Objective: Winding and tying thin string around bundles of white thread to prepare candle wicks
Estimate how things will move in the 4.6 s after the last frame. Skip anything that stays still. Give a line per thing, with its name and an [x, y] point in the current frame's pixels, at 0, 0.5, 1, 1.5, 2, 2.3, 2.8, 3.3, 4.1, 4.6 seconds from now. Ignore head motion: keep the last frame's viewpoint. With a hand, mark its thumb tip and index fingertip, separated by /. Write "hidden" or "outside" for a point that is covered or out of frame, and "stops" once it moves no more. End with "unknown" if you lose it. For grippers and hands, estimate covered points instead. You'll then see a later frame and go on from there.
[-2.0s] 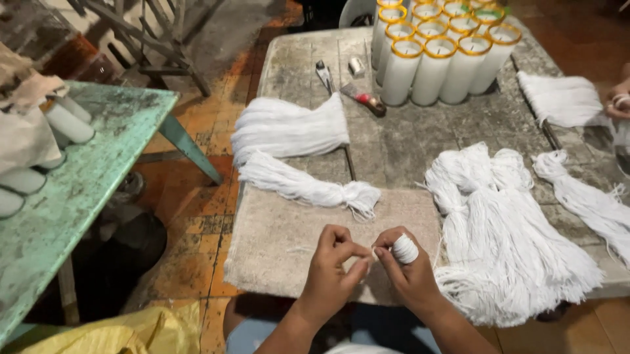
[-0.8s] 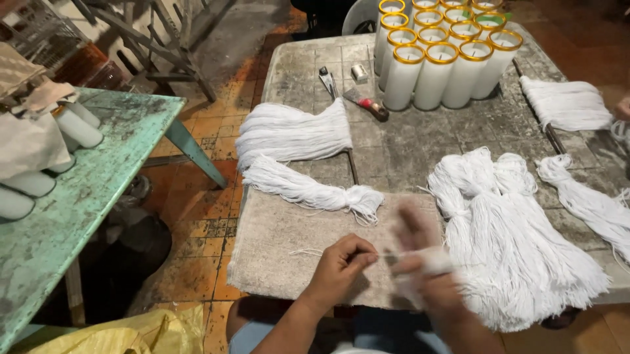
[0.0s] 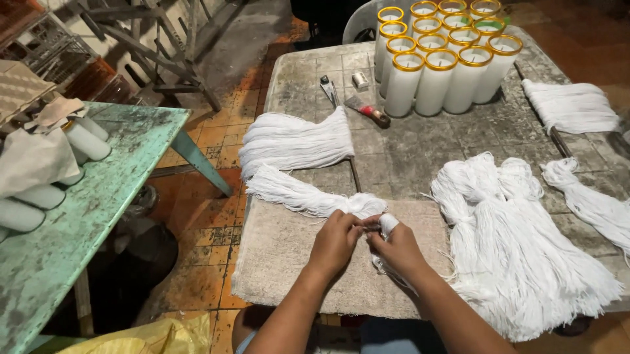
hank of knotted white wicks: [388, 226] [470, 204] [424, 252] [478, 253] [479, 251] [479, 252] [505, 268] [422, 275] [384, 280] [403, 267]
thin white string: hidden hidden hidden [369, 263] [368, 261] [369, 262] [387, 253] [366, 265] [319, 263] [369, 271]
left hand: [361, 229]/[360, 227] [340, 222]/[351, 187] [414, 260]/[421, 223] [276, 247]/[275, 254] [281, 253]/[279, 248] [284, 254]/[283, 253] [291, 262]/[287, 259] [341, 260]/[350, 243] [380, 291]/[380, 287] [366, 274]/[364, 271]
right hand: [365, 241]/[361, 226] [449, 209]/[447, 202] [407, 266]/[407, 269] [456, 256]/[455, 262] [455, 251]/[458, 261] [453, 251]/[457, 263] [498, 246]/[477, 247] [396, 279]/[400, 273] [371, 278]/[363, 277] [375, 267]/[374, 269]

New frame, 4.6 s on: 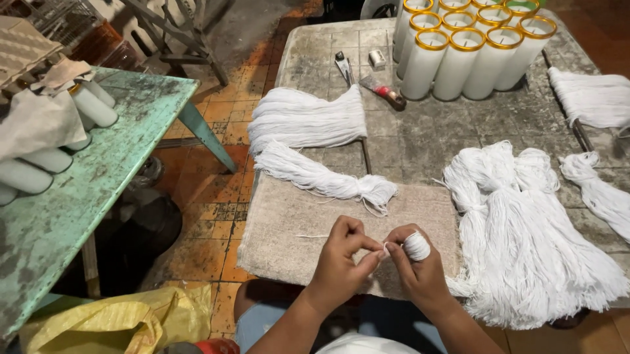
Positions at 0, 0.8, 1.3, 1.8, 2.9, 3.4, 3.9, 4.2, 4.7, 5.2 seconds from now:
hank of knotted white wicks: [416, 247] [418, 254] [584, 250] [411, 191] [404, 192] [401, 191] [430, 199] [472, 195] [535, 210] [454, 230]
thin white string: [382, 248] [379, 246] [413, 239] hidden hidden hidden hidden hidden hidden hidden
thin white string: hidden hidden hidden hidden hidden hidden [401, 194] [416, 193] [428, 223] [384, 228]
left hand: [379, 250]/[377, 248] [383, 248]/[383, 246] [368, 233]/[366, 234] [370, 199]/[369, 196] [363, 197]/[366, 182] [363, 199]/[366, 184] [365, 202]/[366, 185] [364, 202]/[366, 184] [377, 196]/[382, 182] [351, 218]/[354, 227]
right hand: [388, 245]/[386, 247] [395, 261]/[387, 231] outside [387, 196]/[385, 191] [387, 196]/[386, 194] [383, 200]/[386, 200] [408, 201]/[410, 202] [456, 191]/[454, 195] [510, 226]/[493, 213] [428, 240]/[421, 230]

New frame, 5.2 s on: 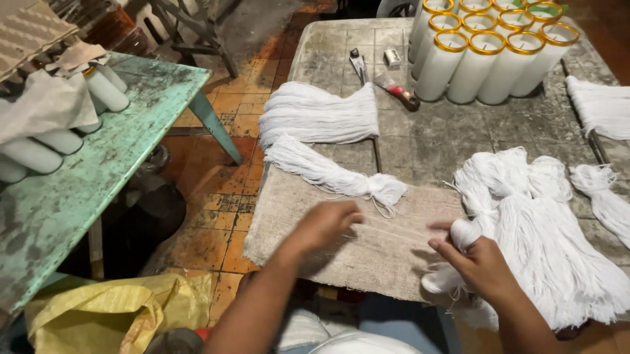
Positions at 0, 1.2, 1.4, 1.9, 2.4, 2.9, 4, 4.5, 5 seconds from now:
hank of knotted white wicks: [465, 235] [491, 241] [481, 244] [511, 247] [431, 249] [446, 243] [443, 241] [409, 263] [613, 238]
thin white string: [394, 229] [381, 235] [375, 238] [388, 231] [388, 242] [404, 236] [403, 237] [405, 244] hidden
left hand: [362, 216]/[363, 226] [301, 214]/[300, 216] [295, 222]/[293, 224] [293, 227]/[292, 225] [377, 232]/[383, 210] [402, 243]/[400, 241] [401, 240]/[399, 239] [407, 241]/[407, 238] [376, 209]/[383, 193]
right hand: [437, 244]/[431, 233] [466, 241]/[463, 248] [456, 248]/[454, 258] [498, 239]/[493, 236] [404, 252]/[407, 246] [408, 243]/[408, 244] [411, 241]/[409, 238] [385, 292]/[392, 215] [557, 199]/[553, 187]

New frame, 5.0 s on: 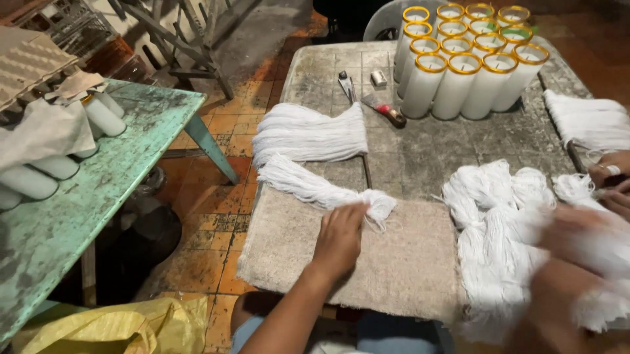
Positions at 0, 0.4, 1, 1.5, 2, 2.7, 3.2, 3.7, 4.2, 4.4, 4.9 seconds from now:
hank of knotted white wicks: [596, 246] [410, 210] [531, 228] [476, 235] [480, 238] [481, 239] [540, 241] [414, 266] [425, 270] [420, 250] [410, 254]
thin white string: hidden hidden hidden [381, 241] [375, 248] [379, 250] [393, 247] [369, 246] [378, 258] [379, 253] [375, 250]
left hand: [362, 226]/[368, 210] [348, 221]/[361, 191] [375, 232]/[383, 206] [316, 231]/[316, 244] [284, 228]/[283, 226] [299, 251]/[296, 250] [298, 252]/[294, 250] [348, 252]/[358, 234] [372, 262]/[374, 261] [374, 258]/[375, 258] [372, 251]/[373, 248]
right hand: [540, 209]/[535, 197] [388, 225]/[395, 219] [502, 237]/[487, 222] [451, 238]/[448, 242] [456, 236]/[457, 243] [455, 238]/[455, 244] [499, 233]/[512, 216] [387, 268]/[388, 245] [389, 263]/[391, 241] [387, 252]/[385, 242] [377, 258]/[380, 256]

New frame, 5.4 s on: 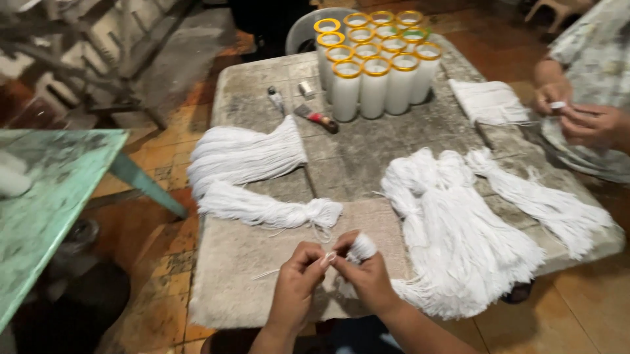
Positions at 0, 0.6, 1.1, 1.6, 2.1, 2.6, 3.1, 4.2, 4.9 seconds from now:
hank of knotted white wicks: [361, 248] [355, 257] [493, 214] [346, 202] [332, 207] [493, 180] [377, 249] [434, 228] [445, 228]
left hand: [328, 260]/[328, 264] [332, 260]/[332, 258] [309, 240]/[312, 244] [304, 221]/[308, 210] [305, 222]/[310, 212] [296, 230]/[307, 208] [360, 256]/[368, 228] [260, 255]/[259, 254] [248, 273]/[245, 271]
right hand: [331, 257]/[336, 253] [340, 279]/[331, 254] [516, 204]/[541, 182] [332, 214]/[330, 209] [323, 221]/[332, 210] [480, 162]/[480, 167] [357, 261]/[355, 260] [410, 232]/[406, 223] [423, 233]/[418, 216]

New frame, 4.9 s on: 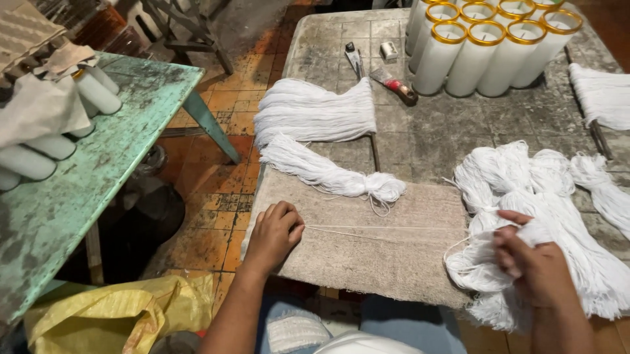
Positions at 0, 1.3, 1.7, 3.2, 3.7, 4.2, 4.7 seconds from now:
hank of knotted white wicks: [533, 235] [416, 246] [430, 241] outside [403, 190] [606, 241] [470, 227]
left hand: [301, 228]/[299, 226] [402, 251]/[403, 248] [389, 236]/[388, 231] [360, 198]/[366, 190] [351, 200]/[363, 162] [343, 205]/[367, 164] [400, 226]/[406, 235]
right hand: [503, 234]/[500, 214] [404, 244]/[393, 246] [397, 245]/[396, 241] [601, 205]/[602, 200] [388, 206]/[393, 194] outside/[628, 164] [451, 229]/[449, 231]

